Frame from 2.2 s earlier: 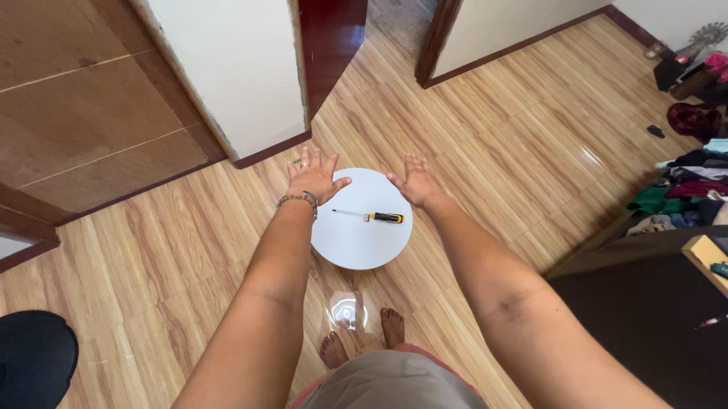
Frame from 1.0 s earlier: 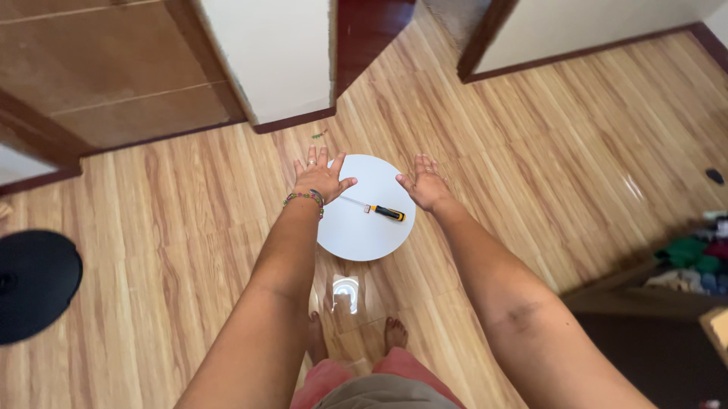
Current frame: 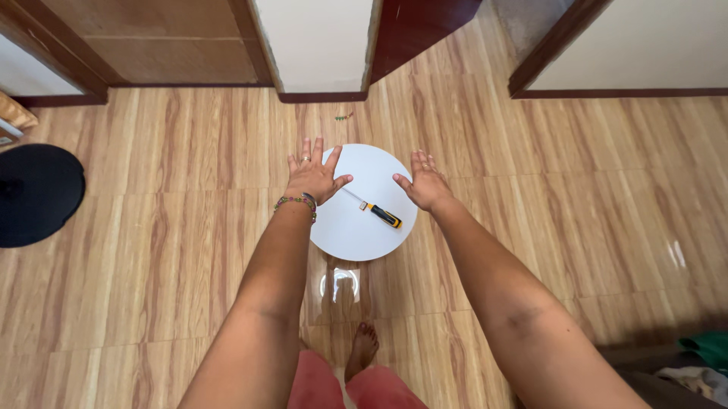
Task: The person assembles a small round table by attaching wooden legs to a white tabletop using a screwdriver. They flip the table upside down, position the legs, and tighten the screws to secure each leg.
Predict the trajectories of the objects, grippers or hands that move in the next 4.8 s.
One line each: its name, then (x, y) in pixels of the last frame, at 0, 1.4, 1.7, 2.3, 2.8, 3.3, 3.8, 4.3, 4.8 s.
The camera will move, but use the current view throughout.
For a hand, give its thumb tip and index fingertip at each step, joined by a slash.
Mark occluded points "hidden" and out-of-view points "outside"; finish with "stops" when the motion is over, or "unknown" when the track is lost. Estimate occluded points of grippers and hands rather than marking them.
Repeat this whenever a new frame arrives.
small round white table with wooden legs: (361, 202) (359, 205) (354, 214) (365, 257) (429, 311) outside outside outside outside
black and yellow screwdriver: (374, 208) (428, 201) (439, 199) (436, 260) (509, 323) outside outside outside outside
left hand: (353, 175)/(338, 146) (301, 157)/(285, 162) (284, 166)/(282, 188) (303, 157)/(316, 175) (423, 143)/(465, 158) outside outside outside outside
right hand: (394, 176)/(417, 150) (415, 207)/(426, 208) (415, 207)/(428, 199) (442, 263)/(435, 256) (526, 329)/(516, 319) outside outside outside outside

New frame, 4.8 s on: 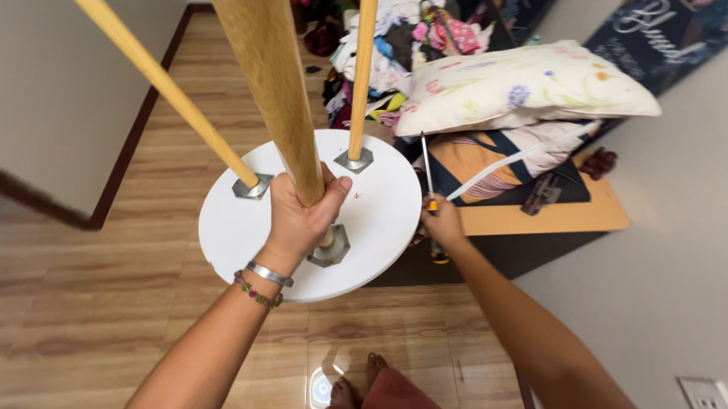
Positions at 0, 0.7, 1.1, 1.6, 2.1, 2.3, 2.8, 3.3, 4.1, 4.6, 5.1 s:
small round white table with wooden legs: (311, 215) (398, 174) (420, 155) (413, 155) (398, 166) (391, 173) (374, 169) (382, 155) stops
black and yellow screwdriver: (433, 208) (623, 166) (585, 138) (599, 132) (487, 121) (426, 164) (411, 163) (453, 143) (559, 13) outside (558, 71)
bunch of keys with keychains: hidden (596, 182) (578, 171) (556, 161) stops
cream floral pillow: (523, 91) (523, 91) (523, 91) (523, 91) (523, 91) (523, 91) (523, 91) (523, 91) (500, 15) outside (490, 22)
navy, orange and pink patterned cushion: (506, 160) (506, 160) (506, 160) (506, 160) (506, 160) (506, 160) (506, 160) (506, 160) (484, 106) (492, 22) (508, 100)
left hand: (345, 178)/(335, 201) (449, 166)/(440, 177) (468, 156)/(461, 169) (484, 178)/(468, 185) (468, 203)/(461, 201) (470, 204)/(458, 201) (373, 181)/(353, 166) (271, 114)/(244, 114) (260, 109)/(225, 111) (266, 101)/(231, 102) (264, 100)/(227, 97)
right hand: (419, 211)/(422, 204) (606, 162)/(612, 161) (568, 136)/(570, 137) (589, 128)/(592, 128) (467, 127)/(461, 116) (413, 171)/(408, 154) (406, 173)/(400, 150) (438, 146)/(441, 147) outside outside (541, 58)/(549, 69)

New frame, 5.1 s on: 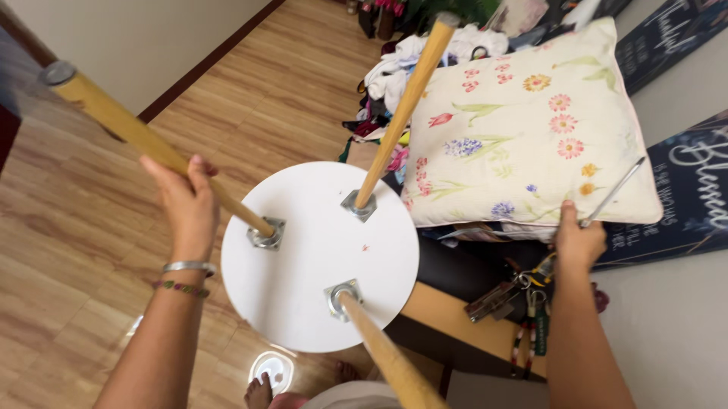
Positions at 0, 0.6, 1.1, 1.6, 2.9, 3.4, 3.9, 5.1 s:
small round white table with wooden legs: (321, 256) (308, 269) (289, 270) (264, 282) (279, 247) (273, 248) (286, 250) (282, 250)
black and yellow screwdriver: (580, 226) (589, 280) (358, 244) (358, 219) (355, 217) (348, 226) (348, 209) (246, 158)
cream floral pillow: (526, 136) (500, 142) stops
navy, orange and pink patterned cushion: (512, 231) (497, 244) stops
left hand: (196, 158)/(153, 144) (207, 163)/(163, 154) (204, 170)/(172, 164) (213, 168)/(178, 142) (233, 168)/(241, 158) (225, 164)/(236, 151) (242, 173)/(243, 170) (239, 168)/(238, 161)
right hand: (566, 204)/(573, 217) (554, 254)/(563, 249) (363, 263)/(356, 243) (389, 228)/(377, 206) (370, 237)/(370, 221) (366, 245)/(363, 229) (374, 222)/(373, 205) (236, 164)/(236, 130)

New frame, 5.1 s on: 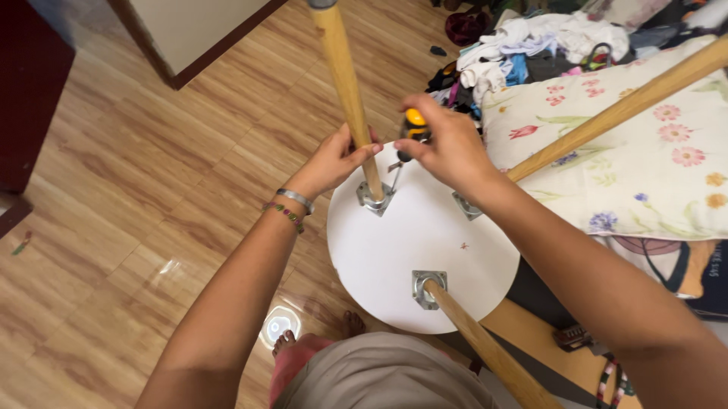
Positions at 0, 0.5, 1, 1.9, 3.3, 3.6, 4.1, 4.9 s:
left hand: (379, 149)/(373, 140) (377, 148)/(373, 140) (373, 148)/(374, 141) (373, 149)/(371, 141) (411, 164)/(396, 127) (428, 154)/(415, 141) (423, 164)/(415, 149) (419, 165)/(408, 134)
right hand: (396, 146)/(406, 111) (392, 140)/(403, 115) (399, 114)/(401, 135) (407, 81)/(419, 89) (404, 127)/(416, 117) (406, 115)/(413, 100) (415, 77)/(408, 112) (425, 76)/(412, 110)

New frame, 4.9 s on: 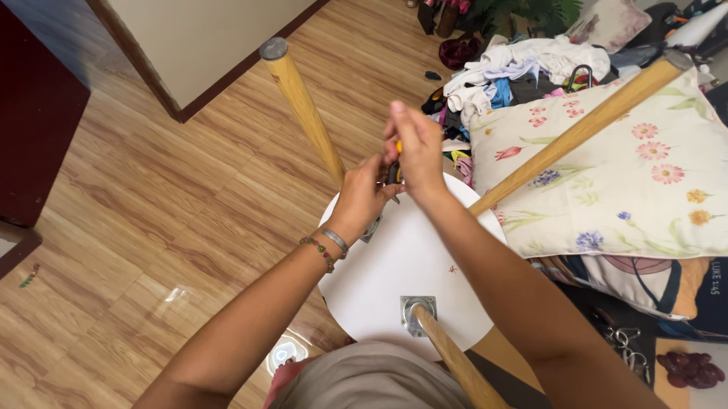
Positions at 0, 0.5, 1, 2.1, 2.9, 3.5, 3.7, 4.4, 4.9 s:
right hand: (395, 107)/(387, 138) (390, 111)/(382, 138) (386, 110)/(382, 137) (387, 103)/(373, 132) (394, 170)/(377, 154) (377, 163)/(392, 135) (392, 160)/(387, 149) (384, 161)/(383, 136) (395, 140)/(402, 134)

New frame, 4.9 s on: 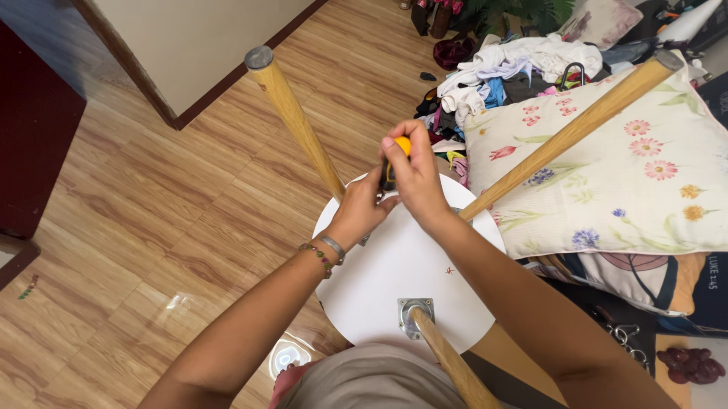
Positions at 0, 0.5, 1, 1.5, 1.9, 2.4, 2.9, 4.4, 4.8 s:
left hand: (397, 199)/(389, 176) (394, 196)/(382, 173) (381, 228)/(372, 201) (378, 236)/(355, 191) (363, 228)/(365, 216) (366, 228)/(365, 218) (364, 229)/(366, 219) (376, 234)/(371, 199) (373, 243)/(367, 230)
right hand: (387, 144)/(395, 139) (374, 163)/(390, 139) (400, 163)/(402, 130) (379, 167)/(396, 139) (389, 160)/(399, 130) (386, 154)/(392, 124) (380, 153)/(390, 124) (394, 160)/(395, 127) (385, 155)/(417, 131)

